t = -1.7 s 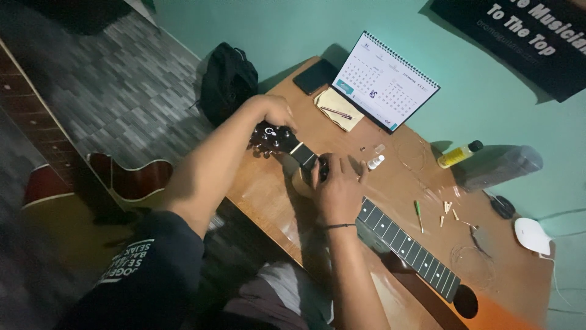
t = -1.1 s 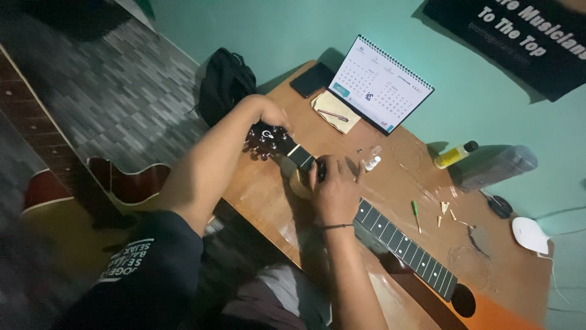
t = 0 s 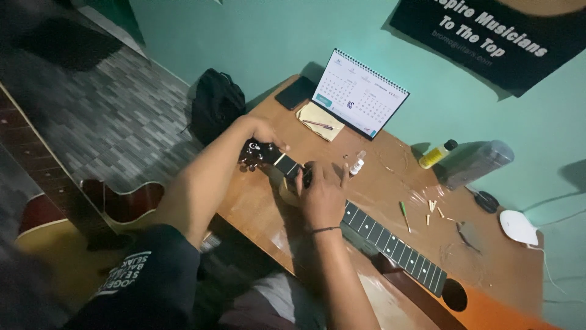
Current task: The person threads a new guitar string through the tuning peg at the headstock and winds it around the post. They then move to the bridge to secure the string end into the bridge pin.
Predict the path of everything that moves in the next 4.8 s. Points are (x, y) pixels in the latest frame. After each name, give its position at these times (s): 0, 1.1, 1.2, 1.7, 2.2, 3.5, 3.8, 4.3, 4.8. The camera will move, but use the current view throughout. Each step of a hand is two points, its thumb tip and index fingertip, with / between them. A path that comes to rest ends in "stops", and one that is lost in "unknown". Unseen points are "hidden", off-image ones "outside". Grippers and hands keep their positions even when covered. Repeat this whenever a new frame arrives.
left hand: (283, 156)/(272, 150) (268, 142)/(273, 146) (273, 142)/(275, 142) (274, 146)/(271, 145) (270, 153)/(272, 148) (280, 151)/(281, 146) (271, 157)/(275, 156) (282, 152)/(271, 146) (275, 147)/(271, 143)

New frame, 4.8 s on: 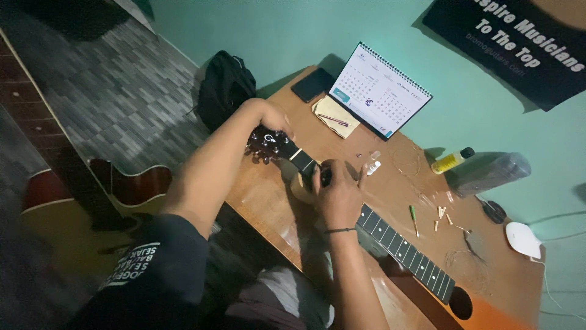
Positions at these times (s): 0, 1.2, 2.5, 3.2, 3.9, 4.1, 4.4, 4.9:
thin metal guitar string: (313, 160) (313, 161) (314, 162) (314, 161) (313, 161) (313, 161) (311, 159) (293, 139)
left hand: (293, 141)/(288, 135) (290, 142)/(286, 138) (291, 142)/(291, 145) (297, 142)/(292, 140) (295, 148)/(282, 136) (290, 141)/(284, 134) (304, 136)/(295, 137) (282, 138)/(284, 136)
right hand: (319, 168)/(326, 168) (318, 167)/(326, 168) (319, 169)/(326, 170) (318, 168)/(324, 170) (319, 167)/(326, 170) (318, 168)/(325, 169) (318, 165)/(324, 165) (295, 141)/(296, 139)

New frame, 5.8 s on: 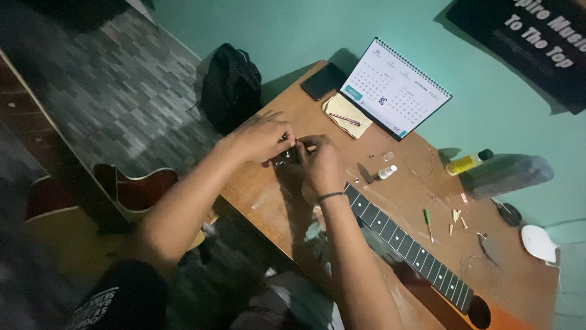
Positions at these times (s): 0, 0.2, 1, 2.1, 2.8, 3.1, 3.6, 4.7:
left hand: (293, 143)/(285, 145) (290, 142)/(288, 143) (297, 138)/(296, 136) (295, 132)/(295, 130) (292, 131)/(293, 129) (293, 132)/(292, 130) stops

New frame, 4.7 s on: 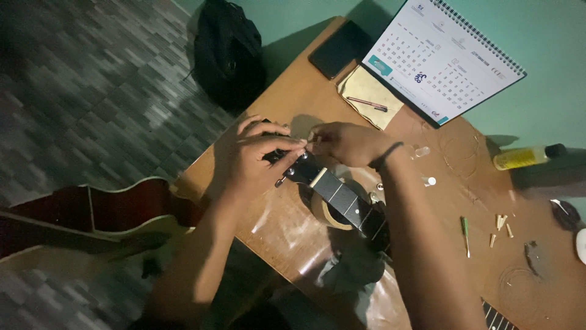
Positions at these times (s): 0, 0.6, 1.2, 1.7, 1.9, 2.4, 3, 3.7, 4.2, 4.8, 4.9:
thin metal guitar string: (308, 143) (310, 147) (303, 144) (300, 144) (309, 150) (309, 153) stops
left hand: (299, 147)/(300, 145) (299, 149)/(303, 147) (290, 150)/(296, 147) (285, 150)/(283, 155) (286, 152)/(284, 160) (290, 158)/(298, 154) (290, 157)/(297, 157) (290, 156)/(301, 153) (293, 156)/(300, 159) (292, 157)/(295, 162) (292, 158)/(295, 161)
right hand: (313, 142)/(317, 151) (313, 157)/(311, 152) (303, 150)/(305, 144) (307, 154)/(303, 142) (313, 156)/(306, 148) (315, 151)/(310, 149) (321, 160)/(316, 158) (312, 156)/(316, 154) (313, 161)/(320, 161) (311, 160)/(319, 158) (313, 157)/(318, 156)

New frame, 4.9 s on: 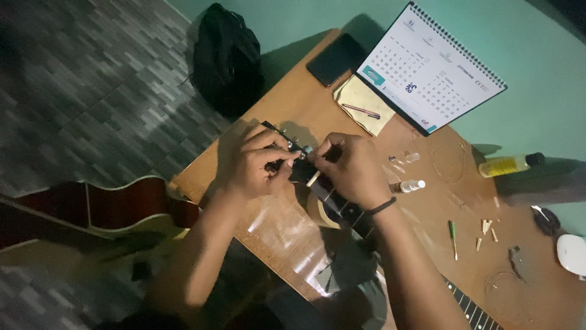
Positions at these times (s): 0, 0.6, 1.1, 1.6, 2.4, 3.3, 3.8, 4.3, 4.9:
left hand: (292, 156)/(294, 160) (302, 131)/(293, 136) (313, 150)/(303, 127) (317, 160)/(305, 151) (304, 143)/(298, 137) (306, 148)/(298, 142) (307, 149)/(297, 145) (313, 151)/(306, 154) (308, 150)/(299, 142)
right hand: (311, 157)/(316, 156) (319, 158)/(319, 157) (319, 162)/(318, 162) stops

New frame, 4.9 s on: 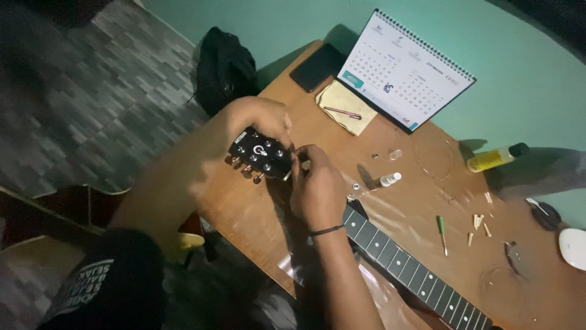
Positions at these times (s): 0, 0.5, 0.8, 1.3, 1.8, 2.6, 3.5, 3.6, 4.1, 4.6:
left hand: (291, 150)/(284, 144) (293, 149)/(289, 154) (285, 145)/(281, 141) (287, 149)/(293, 152) (286, 148)/(281, 151) (283, 153)/(274, 158) (285, 143)/(272, 168) (287, 144)/(271, 168) (286, 148)/(272, 163) (284, 145)/(275, 157)
right hand: (294, 159)/(295, 159) (297, 160)/(297, 159) (295, 159)/(296, 159) (294, 159)/(296, 158) (296, 156)/(297, 158) (295, 151)/(298, 148) (285, 147)/(280, 147) (286, 150)/(281, 149) (290, 151)/(290, 151) (286, 149)/(289, 147)

